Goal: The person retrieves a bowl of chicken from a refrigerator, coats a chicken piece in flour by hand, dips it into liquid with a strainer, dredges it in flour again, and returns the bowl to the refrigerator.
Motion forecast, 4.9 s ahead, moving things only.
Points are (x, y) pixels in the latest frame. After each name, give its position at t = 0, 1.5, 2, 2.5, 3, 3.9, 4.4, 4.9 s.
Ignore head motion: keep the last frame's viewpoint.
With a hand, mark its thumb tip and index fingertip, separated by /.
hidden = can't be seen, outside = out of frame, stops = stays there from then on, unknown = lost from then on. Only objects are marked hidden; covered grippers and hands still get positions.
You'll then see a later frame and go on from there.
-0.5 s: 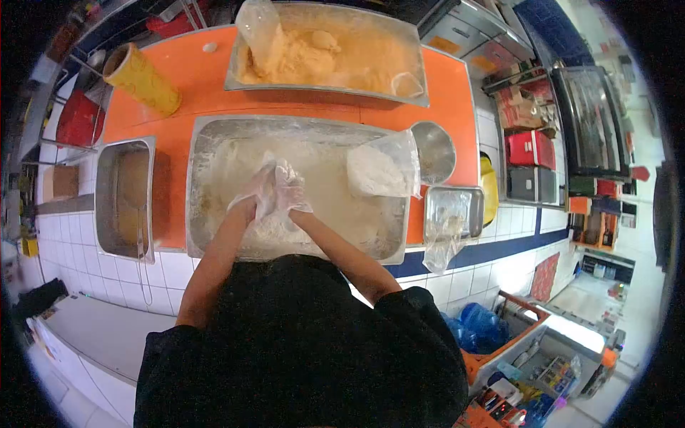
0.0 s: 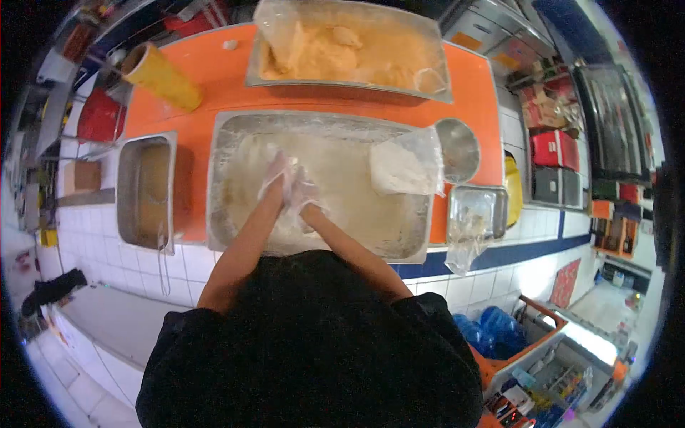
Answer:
round steel bowl of chicken: (456, 151) (456, 151) (456, 151) (453, 144) (446, 265) outside outside outside
left hand: (276, 151)/(283, 155) (304, 245)/(308, 231) (285, 279)/(284, 264) (319, 293)/(309, 282) (312, 399)/(300, 402) outside outside outside
right hand: (284, 173)/(298, 167) (324, 197)/(329, 207) (365, 257)/(367, 245) (457, 165)/(456, 160) (384, 200)/(379, 188) outside outside outside

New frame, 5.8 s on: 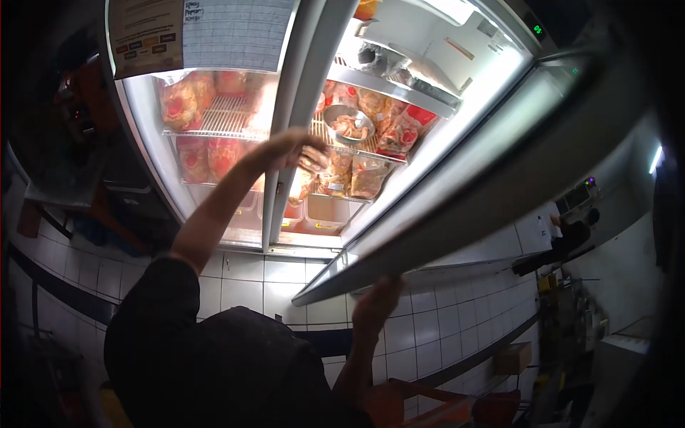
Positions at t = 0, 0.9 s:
glass refrigerator door with dark poster: (471, 193) (368, 145)
left hand: (321, 134)/(330, 141) (315, 263)/(324, 275)
right hand: (381, 278)/(388, 268) (348, 280)/(352, 276)

